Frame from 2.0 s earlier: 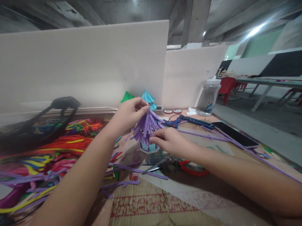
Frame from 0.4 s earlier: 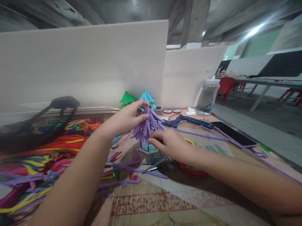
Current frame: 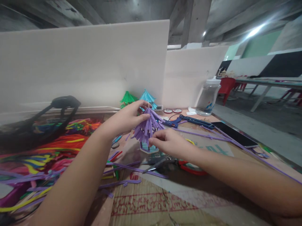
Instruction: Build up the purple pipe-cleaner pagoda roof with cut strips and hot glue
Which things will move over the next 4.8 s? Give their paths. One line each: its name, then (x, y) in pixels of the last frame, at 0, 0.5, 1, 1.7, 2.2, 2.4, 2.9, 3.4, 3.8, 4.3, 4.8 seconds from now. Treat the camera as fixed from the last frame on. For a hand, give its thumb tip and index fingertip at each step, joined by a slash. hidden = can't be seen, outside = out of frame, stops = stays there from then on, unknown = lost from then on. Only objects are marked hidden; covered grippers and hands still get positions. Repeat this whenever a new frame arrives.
blue hot glue gun: (172, 122) (172, 122) (172, 122) (172, 122) (172, 122) (172, 122) (172, 122) (172, 122) (172, 122) (167, 121) (168, 107)
long purple pipe cleaner: (196, 134) (196, 134) (196, 134) (196, 134) (196, 134) (196, 134) (196, 134) (196, 134) (196, 134) (190, 123) (185, 114)
left hand: (150, 115)/(151, 109) (150, 115)/(151, 109) (151, 115)/(151, 109) (152, 115)/(152, 110) (152, 117)/(152, 109) (153, 118)/(152, 109) (152, 115)/(151, 109) (150, 107)/(148, 108) (144, 103)/(143, 106) (145, 105)/(143, 109) (146, 105)/(145, 109)
right hand: (150, 141)/(151, 148) (151, 139)/(153, 146) (152, 139)/(152, 146) (152, 138)/(155, 147) (150, 136)/(151, 144) (149, 137)/(152, 145) (153, 141)/(158, 148) (173, 131)/(177, 135) (178, 122)/(174, 118) (171, 126)/(168, 118) (177, 109)/(173, 109)

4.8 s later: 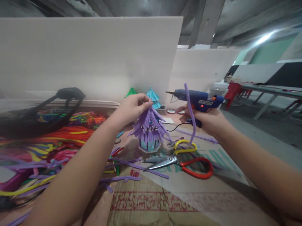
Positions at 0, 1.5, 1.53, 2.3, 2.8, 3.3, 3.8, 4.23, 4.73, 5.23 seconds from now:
long purple pipe cleaner: (192, 115) (205, 158) (205, 158) hidden hidden hidden hidden hidden hidden hidden
left hand: (152, 103)/(150, 107) (138, 112)/(134, 117) (138, 115)/(134, 120) (157, 103)/(155, 105) (157, 102)/(154, 107) stops
right hand: (184, 109)/(180, 109) (191, 99)/(191, 99) (190, 99)/(190, 100) (183, 114)/(184, 121) (174, 125)/(175, 122) (172, 126)/(175, 124) (171, 125)/(172, 121) (171, 126)/(171, 118) (172, 126)/(172, 120) (172, 128)/(172, 125)

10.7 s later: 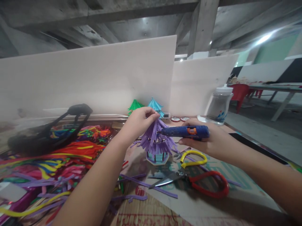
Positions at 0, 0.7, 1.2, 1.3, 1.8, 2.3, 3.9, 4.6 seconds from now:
purple pipe-cleaner pagoda: (157, 140) (157, 140) (157, 140) (157, 140) (157, 140) (157, 140) (150, 136) (149, 137)
blue hot glue gun: (186, 132) (187, 133) (184, 134) (184, 134) (183, 136) (184, 133) hidden (178, 125)
left hand: (160, 114)/(157, 120) (160, 115)/(156, 120) (159, 114)/(156, 120) (159, 114)/(156, 120) (160, 114)/(157, 120) (159, 115)/(156, 120) (149, 111)/(147, 116) (150, 113)/(149, 118)
right hand: (178, 140)/(181, 135) (179, 138)/(180, 133) (178, 138)/(177, 131) (177, 139)/(177, 130) (176, 142)/(176, 133) (176, 138)/(175, 129) unknown

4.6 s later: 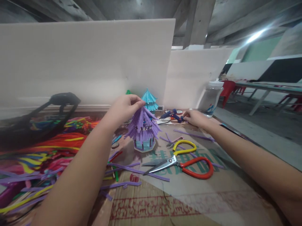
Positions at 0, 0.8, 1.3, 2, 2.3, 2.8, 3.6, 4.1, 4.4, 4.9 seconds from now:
purple pipe-cleaner pagoda: (143, 127) (145, 128) (146, 128) (148, 129) (148, 129) (149, 129) stops
short purple pipe-cleaner strip: hidden (171, 123) (166, 119) (153, 123) (151, 124) (153, 123) (153, 123) (152, 124) (151, 125) (153, 127)
left hand: (145, 103)/(143, 108) (146, 103)/(144, 108) (148, 103)/(145, 108) (151, 103)/(148, 109) (152, 104)/(149, 110) (153, 104)/(149, 110) (153, 104)/(150, 110) (152, 104)/(149, 110) (153, 104)/(149, 110) (152, 122)/(153, 106)
right hand: (180, 120)/(182, 120) (168, 128)/(171, 129) (165, 126)/(168, 132) (155, 133)/(161, 140) (153, 133)/(160, 141) (153, 131)/(157, 138) (153, 132)/(161, 141) (150, 134)/(153, 145) (149, 133)/(151, 144) (154, 135)/(159, 146)

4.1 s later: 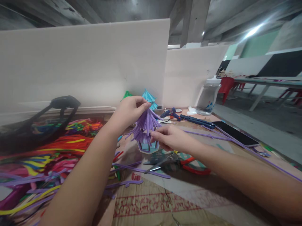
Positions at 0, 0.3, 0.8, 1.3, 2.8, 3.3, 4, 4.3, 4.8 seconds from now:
purple pipe-cleaner pagoda: (148, 128) (148, 128) (150, 128) (152, 127) (156, 127) (160, 129) stops
short purple pipe-cleaner strip: (151, 123) (150, 124) (153, 126) (155, 121) (159, 121) hidden hidden hidden hidden
left hand: (151, 104)/(148, 110) (151, 103)/(148, 109) (151, 121)/(151, 105) (152, 120)/(155, 103) (156, 123)/(158, 103) (170, 120)/(167, 117) (137, 90)/(132, 104) (138, 93)/(135, 103) (154, 106)/(156, 100)
right hand: (150, 133)/(153, 144) (149, 132)/(151, 143) (153, 134)/(159, 144) (157, 128)/(159, 132) (171, 121)/(165, 126) (184, 116)/(164, 119) (182, 109)/(183, 119) (181, 109)/(179, 118) (200, 96)/(191, 103)

